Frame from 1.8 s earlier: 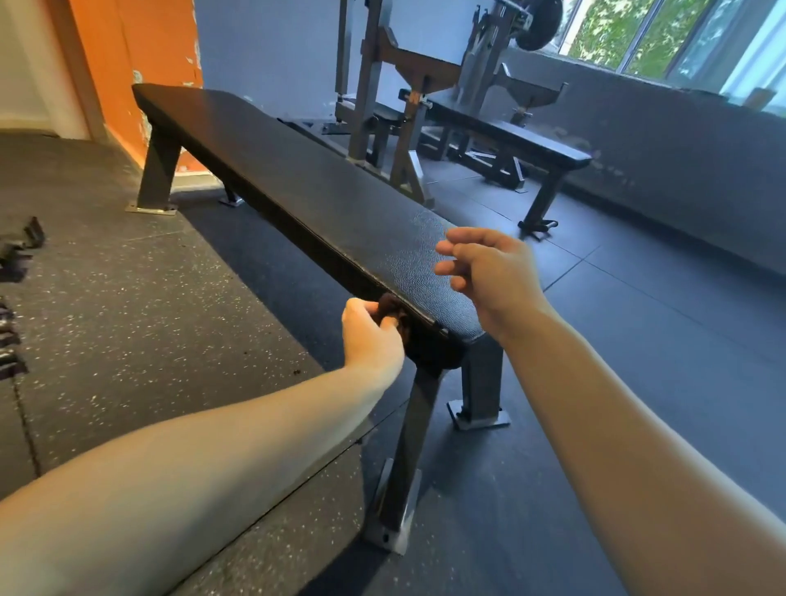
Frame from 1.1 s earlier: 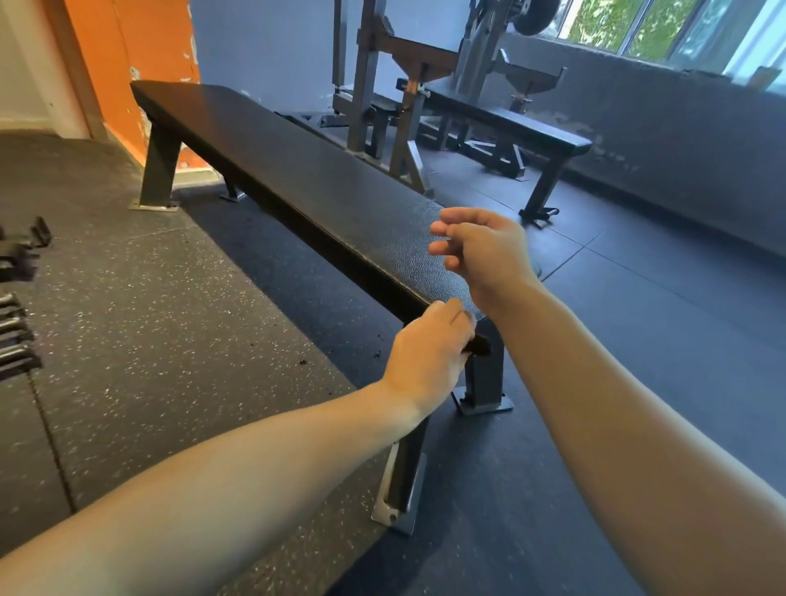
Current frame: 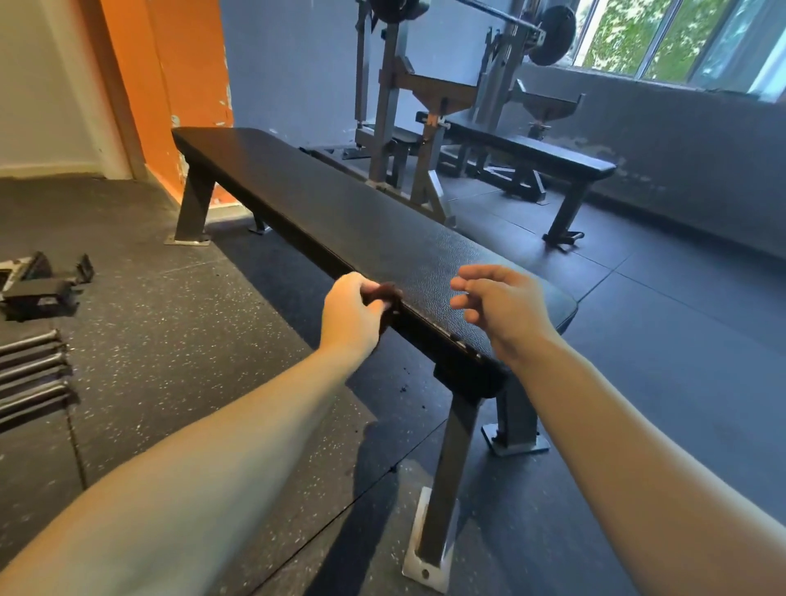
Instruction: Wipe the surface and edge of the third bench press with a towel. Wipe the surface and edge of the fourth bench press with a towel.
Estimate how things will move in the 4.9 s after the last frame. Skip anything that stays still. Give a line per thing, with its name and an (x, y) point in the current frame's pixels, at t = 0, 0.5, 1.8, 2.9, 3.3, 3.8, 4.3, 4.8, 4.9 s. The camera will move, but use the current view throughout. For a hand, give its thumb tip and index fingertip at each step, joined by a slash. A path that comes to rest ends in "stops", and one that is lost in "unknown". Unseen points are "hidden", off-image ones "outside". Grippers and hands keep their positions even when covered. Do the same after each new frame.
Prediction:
dark brown towel: (386, 302) (412, 319) (378, 299) hidden hidden hidden hidden hidden hidden
left hand: (387, 295)/(383, 293) (417, 312)/(410, 311) (363, 224)/(380, 256) unknown
right hand: (468, 290)/(461, 276) (455, 283)/(448, 271) (399, 270)/(395, 268) unknown

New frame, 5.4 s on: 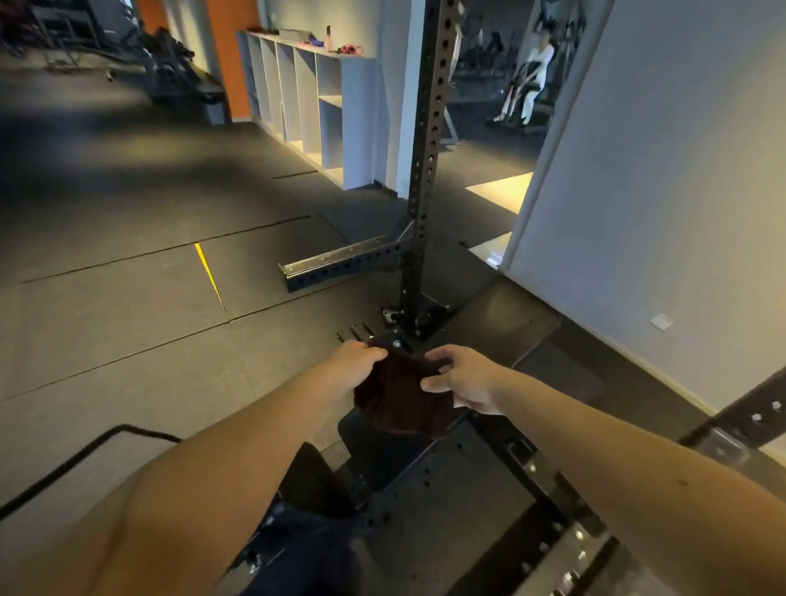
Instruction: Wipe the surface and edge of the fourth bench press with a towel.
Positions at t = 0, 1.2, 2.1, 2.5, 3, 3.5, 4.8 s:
dark brown towel: (403, 394) (477, 319) (549, 314) (545, 318) (531, 300) (505, 285) (521, 307)
left hand: (390, 349)/(388, 360) (471, 314)/(465, 310) (515, 309)/(516, 306) (496, 321)/(500, 303) (497, 322)/(501, 303) (496, 321)/(500, 302) (473, 306)/(470, 300)
right hand: (421, 388)/(422, 359) (485, 322)/(489, 323) (545, 315)/(553, 305) (539, 326)/(543, 314) (524, 308)/(524, 296) (503, 292)/(502, 280) (517, 318)/(517, 305)

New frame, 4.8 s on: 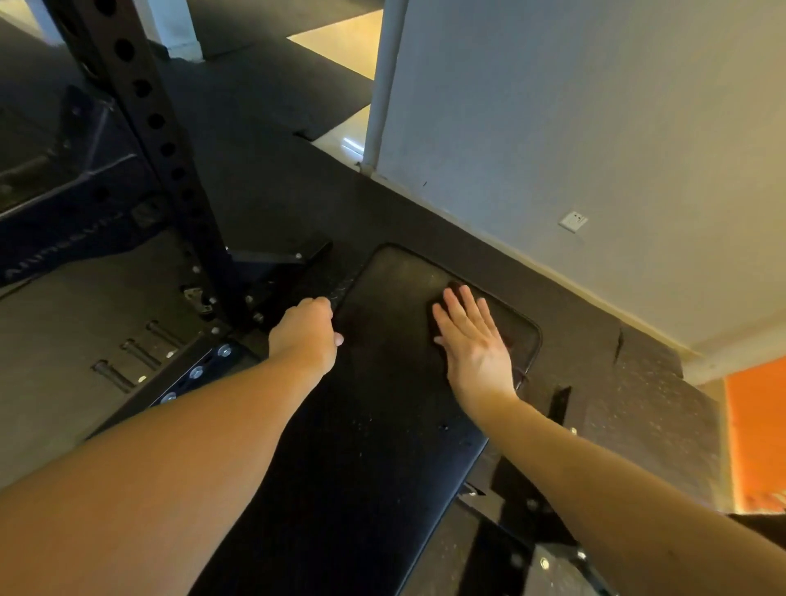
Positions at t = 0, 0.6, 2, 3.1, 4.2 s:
dark brown towel: (451, 307) (486, 342) (478, 323) (503, 296) (416, 285)
left hand: (336, 330)/(325, 311) (338, 330)/(327, 312) (362, 367)/(334, 339) stops
right hand: (446, 339)/(441, 305) (480, 369)/(469, 338) (463, 362)/(452, 332) (490, 326)/(489, 299) (390, 305)/(379, 260)

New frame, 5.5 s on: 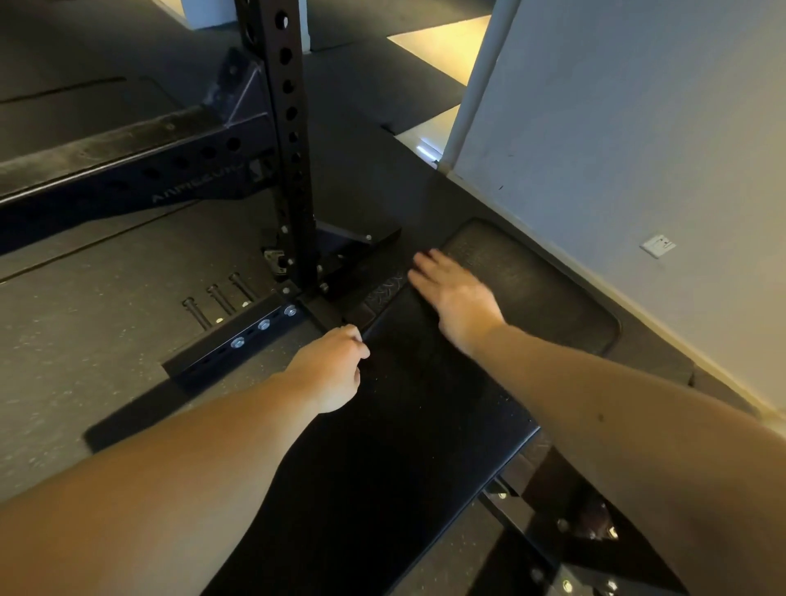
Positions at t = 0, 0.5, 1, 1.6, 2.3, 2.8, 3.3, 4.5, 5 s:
dark brown towel: (430, 265) (420, 374) (379, 407) (373, 433) (395, 487) (486, 492) (564, 357) (547, 377) (566, 340)
left hand: (360, 363)/(372, 345) (329, 375)/(340, 362) (353, 399)/(368, 397) (378, 436)/(372, 411) (384, 457)/(391, 439) (473, 447)/(478, 423) (467, 400)/(475, 366) (438, 406)/(468, 369) (436, 402)/(453, 369)
right hand: (441, 305)/(409, 261) (387, 400)/(352, 366) (374, 409)/(401, 356) (382, 454)/(409, 400) (417, 470)/(414, 459) (492, 478)/(503, 463) (543, 390)/(537, 361) (532, 396)/(527, 364) (565, 374)/(565, 336)

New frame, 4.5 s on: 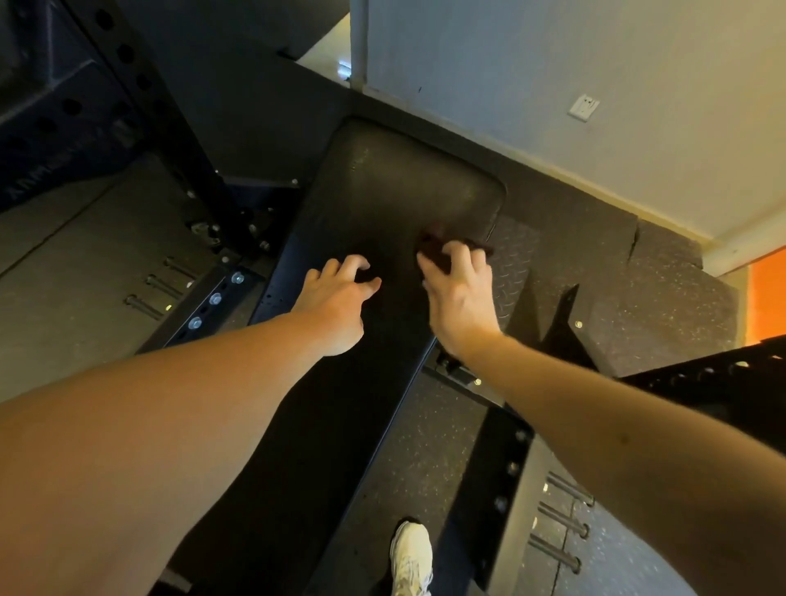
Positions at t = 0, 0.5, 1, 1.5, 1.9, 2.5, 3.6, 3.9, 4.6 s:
dark brown towel: (447, 254) (458, 213) (388, 316) (366, 341) (397, 218) (390, 205) (334, 234) (323, 238) (278, 263)
left hand: (357, 311)/(379, 270) (352, 308)/(364, 274) (334, 328)/(344, 292) (318, 335)/(322, 307) (307, 343)/(311, 312) (303, 348)/(311, 311) (266, 353)/(273, 325) (246, 362)/(260, 335) (246, 369)/(254, 341)
right hand: (436, 276)/(429, 248) (465, 247)/(456, 210) (395, 357)/(362, 324) (368, 380)/(334, 345) (400, 261)/(382, 221) (392, 245)/(371, 201) (341, 278)/(308, 241) (328, 284)/(303, 237) (296, 299)/(262, 260)

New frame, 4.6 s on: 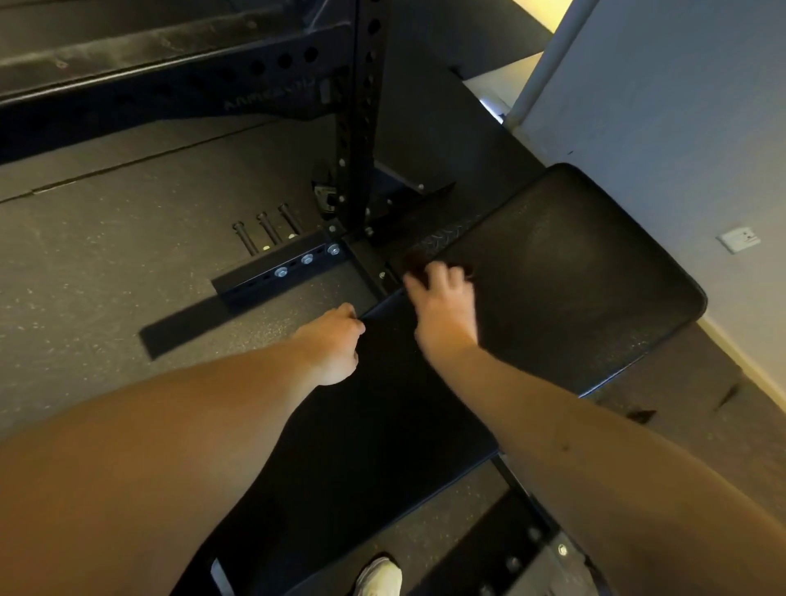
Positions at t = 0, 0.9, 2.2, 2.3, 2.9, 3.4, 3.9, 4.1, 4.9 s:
dark brown towel: (430, 269) (421, 280) (409, 304) (381, 347) (409, 350) (468, 321) (512, 339) (481, 374) (472, 430)
left hand: (354, 351)/(368, 328) (351, 351)/(369, 329) (328, 364)/(344, 341) (326, 368)/(341, 346) (341, 372)/(356, 352) (365, 369)/(378, 344) (387, 387)/(398, 363) (395, 389)/(410, 364) (400, 400)/(412, 377)
right hand: (429, 309)/(417, 259) (421, 319)/(405, 272) (407, 351)/(393, 300) (381, 392)/(360, 340) (409, 395)/(389, 342) (452, 372)/(439, 317) (501, 396)/(484, 342) (468, 430)/(456, 371) (460, 494)/(447, 433)

